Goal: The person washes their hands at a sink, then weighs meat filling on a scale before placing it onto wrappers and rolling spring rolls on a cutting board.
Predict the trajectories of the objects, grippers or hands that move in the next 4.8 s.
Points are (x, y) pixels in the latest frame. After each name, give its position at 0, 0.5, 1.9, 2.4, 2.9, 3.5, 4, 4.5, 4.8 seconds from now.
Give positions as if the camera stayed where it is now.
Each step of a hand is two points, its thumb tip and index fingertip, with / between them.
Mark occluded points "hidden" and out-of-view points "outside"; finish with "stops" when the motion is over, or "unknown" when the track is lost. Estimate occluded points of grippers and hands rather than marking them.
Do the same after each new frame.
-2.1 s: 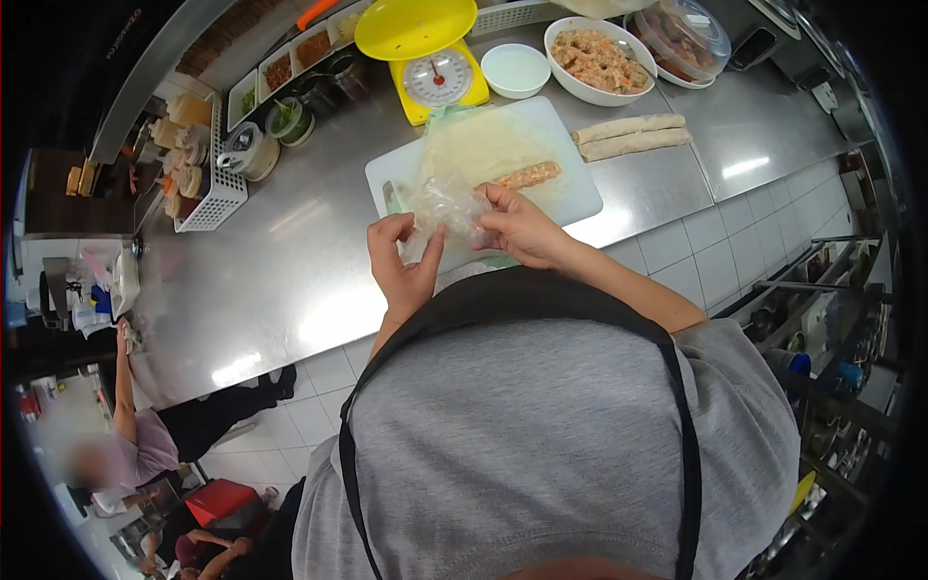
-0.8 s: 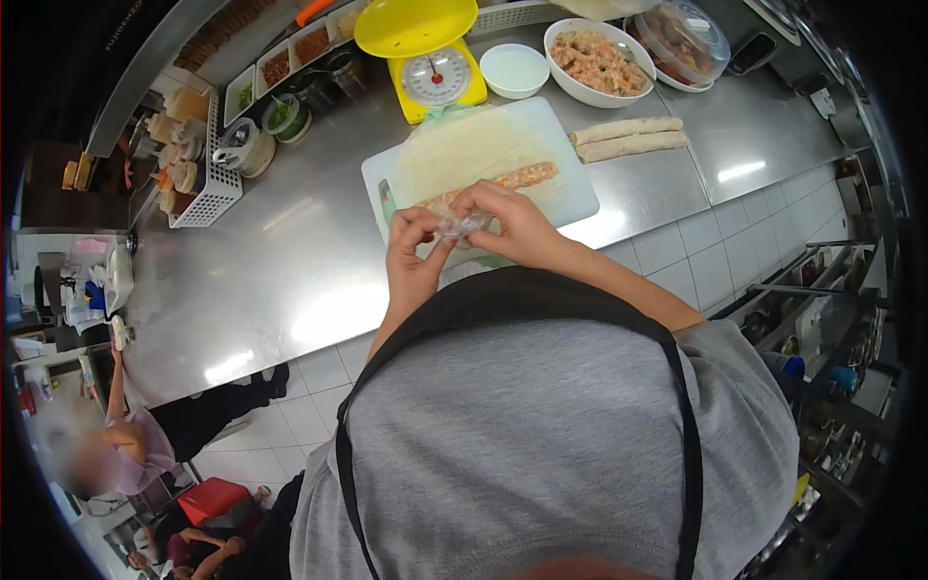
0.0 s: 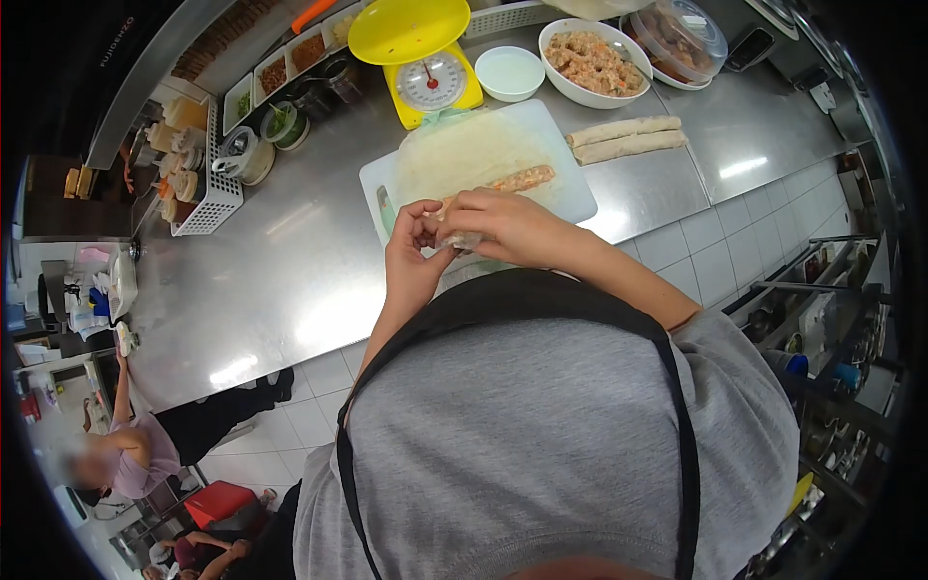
clear plastic sheet: (458, 236) (527, 48) (628, 39) hidden hidden hidden hidden hidden hidden
left hand: (458, 240)/(440, 203) (404, 231)/(378, 198) (707, 177)/(709, 159) (839, 179)/(840, 192) (875, 186)/(874, 187) unknown
right hand: (471, 246)/(448, 230) (548, 49)/(541, 39) (793, 270)/(796, 264) (848, 244)/(841, 246) (882, 250)/(877, 250) unknown

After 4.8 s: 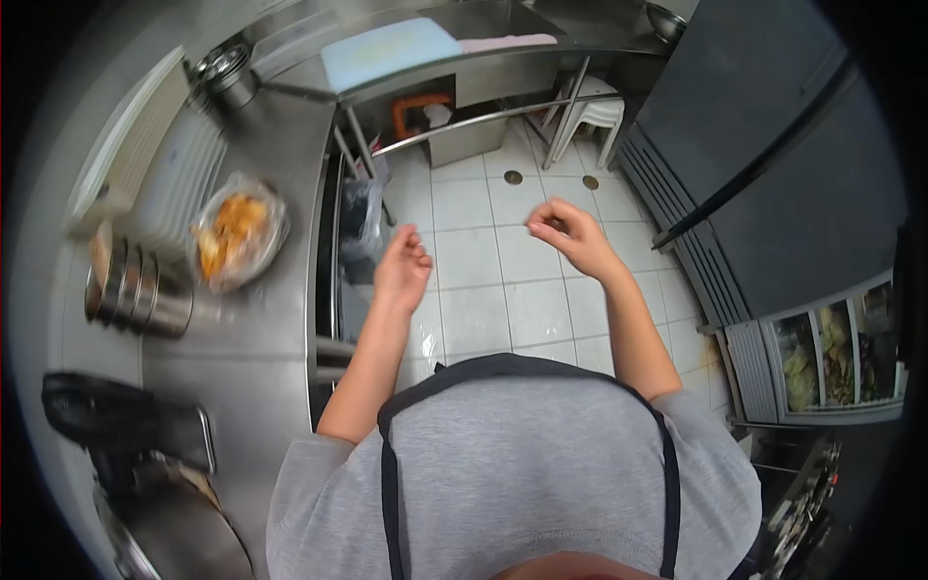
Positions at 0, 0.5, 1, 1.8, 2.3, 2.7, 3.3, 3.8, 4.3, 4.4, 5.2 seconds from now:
left hand: (402, 226)/(408, 227) (445, 92)/(449, 93) outside outside/(480, 1) (474, 8)/(475, 14) (484, 13)/(485, 30) (496, 18)/(487, 22) (484, 27)/(485, 34) (480, 24)/(481, 30) (477, 24)/(479, 30) (455, 8)/(455, 12)
right hand: (533, 226)/(535, 225) (517, 40)/(516, 38) outside (481, 23)/(479, 24) (486, 3)/(477, 13) (485, 14)/(475, 24) (491, 15)/(480, 23) (476, 34)/(471, 41) (481, 42)/(479, 41) (482, 39)/(481, 38) (477, 30)/(476, 36)

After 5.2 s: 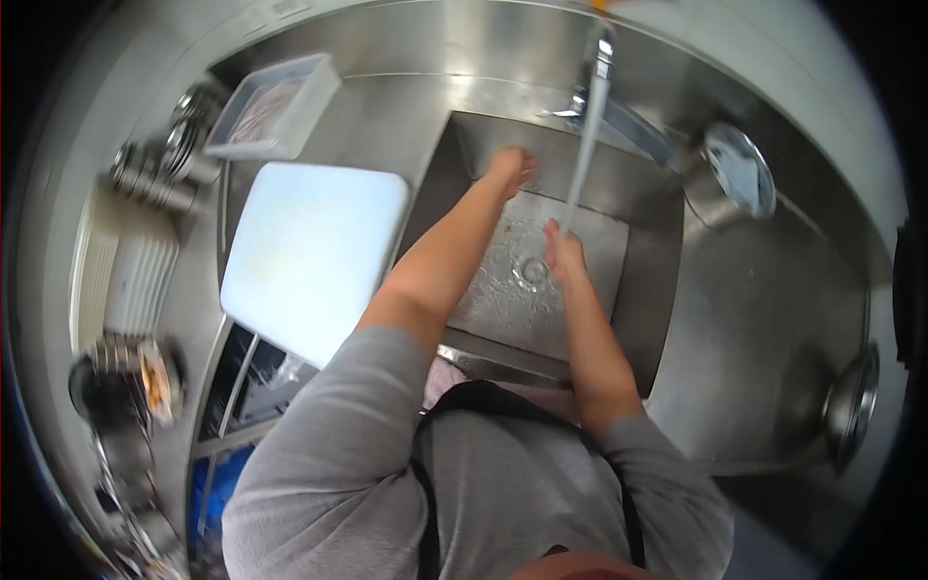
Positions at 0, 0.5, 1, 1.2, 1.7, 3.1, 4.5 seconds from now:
left hand: (530, 146)/(535, 151) (581, 119)/(582, 109) (270, 347)/(263, 323) (258, 477)/(249, 469) (268, 554)/(263, 551) outside outside
right hand: (551, 214)/(544, 223) (548, 236)/(552, 235) (572, 204)/(576, 203) (415, 218)/(403, 191) (304, 395)/(306, 386) (218, 537)/(220, 531) outside

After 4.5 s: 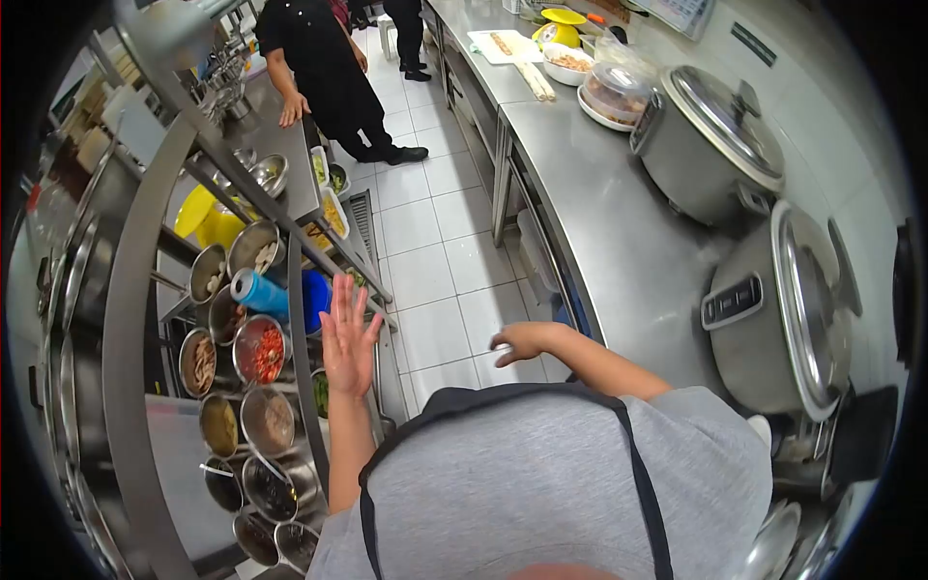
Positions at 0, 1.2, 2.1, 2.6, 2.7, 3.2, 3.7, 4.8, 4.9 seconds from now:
left hand: (320, 311)/(343, 274) (387, 109)/(385, 107) (429, 41)/(438, 42) (473, 20)/(483, 20) (487, 17)/(496, 18) (532, 34)/(540, 34) (540, 41)/(541, 43) (483, 26)/(488, 23) (484, 26)/(488, 24)
right hand: (494, 366)/(493, 347) (458, 58)/(464, 51) (467, 42)/(471, 44) (540, 40)/(542, 39) (540, 40)/(543, 39) (539, 36)/(541, 36) (540, 40)/(542, 43) (504, 31)/(504, 28) (506, 35)/(503, 33)

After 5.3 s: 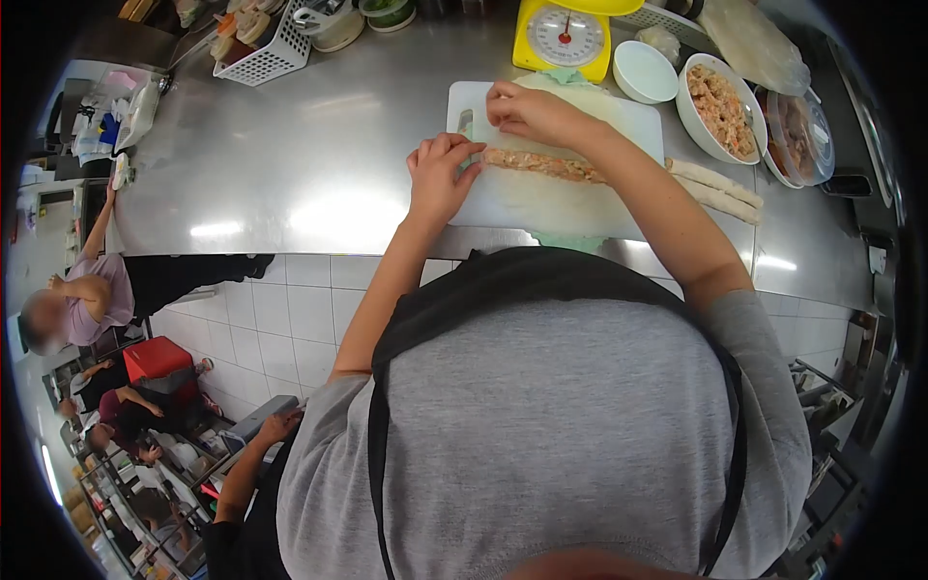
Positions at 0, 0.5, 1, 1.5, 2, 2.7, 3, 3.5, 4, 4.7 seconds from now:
spring roll wrapper with meat filling: (557, 161) (562, 159) (557, 161) (559, 159) (565, 159) (566, 156) (566, 157) (565, 157) (583, 163) (585, 163)
left hand: (477, 163)/(477, 143) (490, 165)/(490, 145) (494, 167)/(494, 144) (501, 178)/(492, 145) (492, 175)/(490, 135) (493, 131)/(499, 114) (497, 123)/(495, 108) (498, 171)/(504, 134) (634, 152)/(663, 147) (638, 163)/(648, 158)
right hand: (505, 127)/(498, 121) (503, 163)/(501, 141) (502, 121)/(482, 115) (520, 122)/(498, 115) (512, 162)/(505, 132) (506, 226)/(498, 208) (513, 221)/(502, 202) (541, 223)/(538, 213) (662, 199)/(670, 181) (655, 186)/(659, 170)

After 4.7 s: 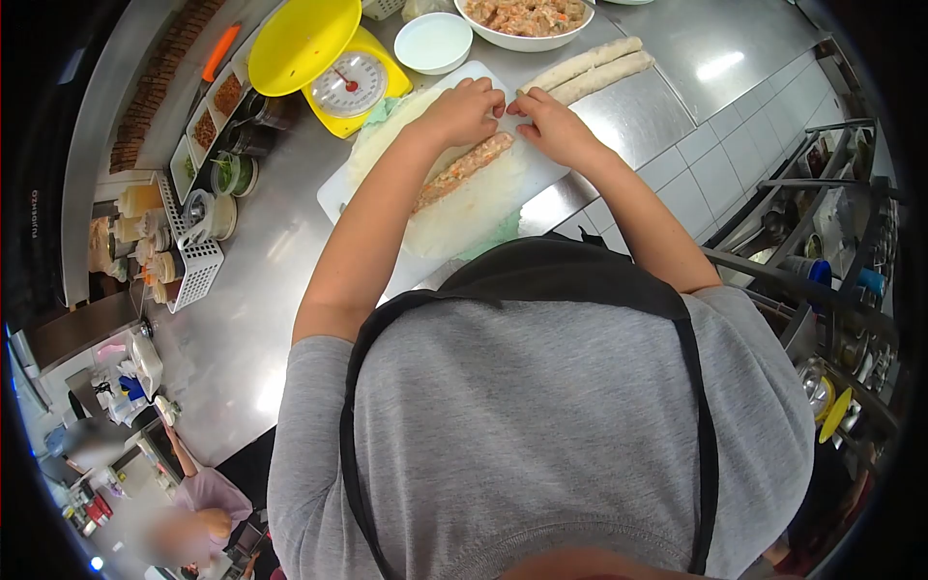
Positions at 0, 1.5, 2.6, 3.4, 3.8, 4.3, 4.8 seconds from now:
spring roll wrapper with meat filling: (447, 168) (446, 172) (438, 175) (433, 180) (424, 169) (415, 162) (405, 155)
left hand: (491, 122)/(495, 109) (472, 111)/(482, 101) (459, 136)/(488, 119) (448, 262)/(439, 245) (398, 219)/(389, 215) (382, 193)/(375, 192) (364, 176)/(348, 164)
right hand: (521, 127)/(512, 110) (523, 158)/(510, 127) (526, 170)/(521, 164) (507, 182)/(504, 177) (478, 143)/(479, 136) (458, 131)/(455, 118) (455, 123)/(446, 111)

